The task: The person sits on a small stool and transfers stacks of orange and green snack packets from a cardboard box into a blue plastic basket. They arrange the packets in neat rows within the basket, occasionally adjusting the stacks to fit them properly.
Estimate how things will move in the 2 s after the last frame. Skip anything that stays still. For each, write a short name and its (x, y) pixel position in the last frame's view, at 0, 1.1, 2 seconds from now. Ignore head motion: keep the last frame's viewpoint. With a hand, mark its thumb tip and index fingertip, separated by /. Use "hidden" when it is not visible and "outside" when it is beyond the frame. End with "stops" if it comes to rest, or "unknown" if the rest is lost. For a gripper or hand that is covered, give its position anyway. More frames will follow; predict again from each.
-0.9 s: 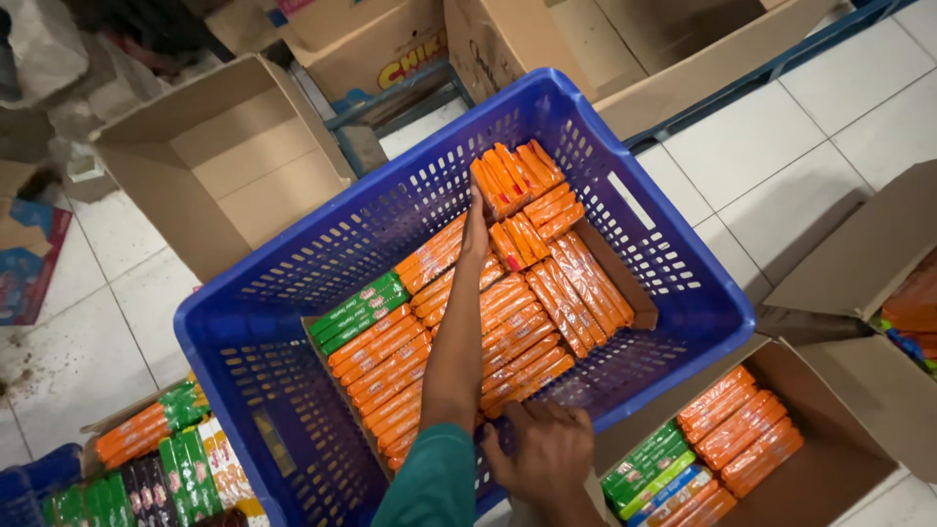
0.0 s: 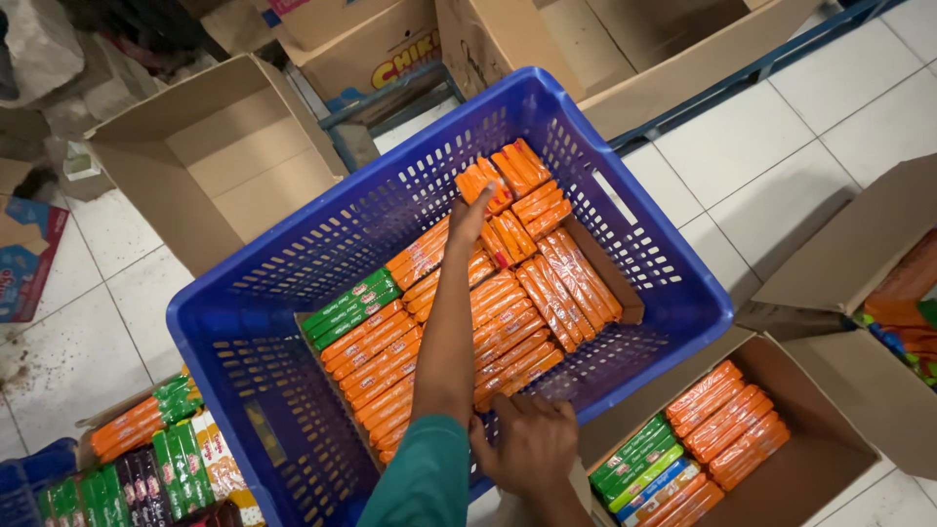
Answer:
open cardboard box of orange and green snack packets: (720, 439) (720, 439) (699, 439)
left hand: (496, 182)/(482, 189) (540, 263)/(517, 230) (600, 510)/(607, 494)
right hand: (472, 418)/(493, 417) (486, 427)/(497, 427) outside

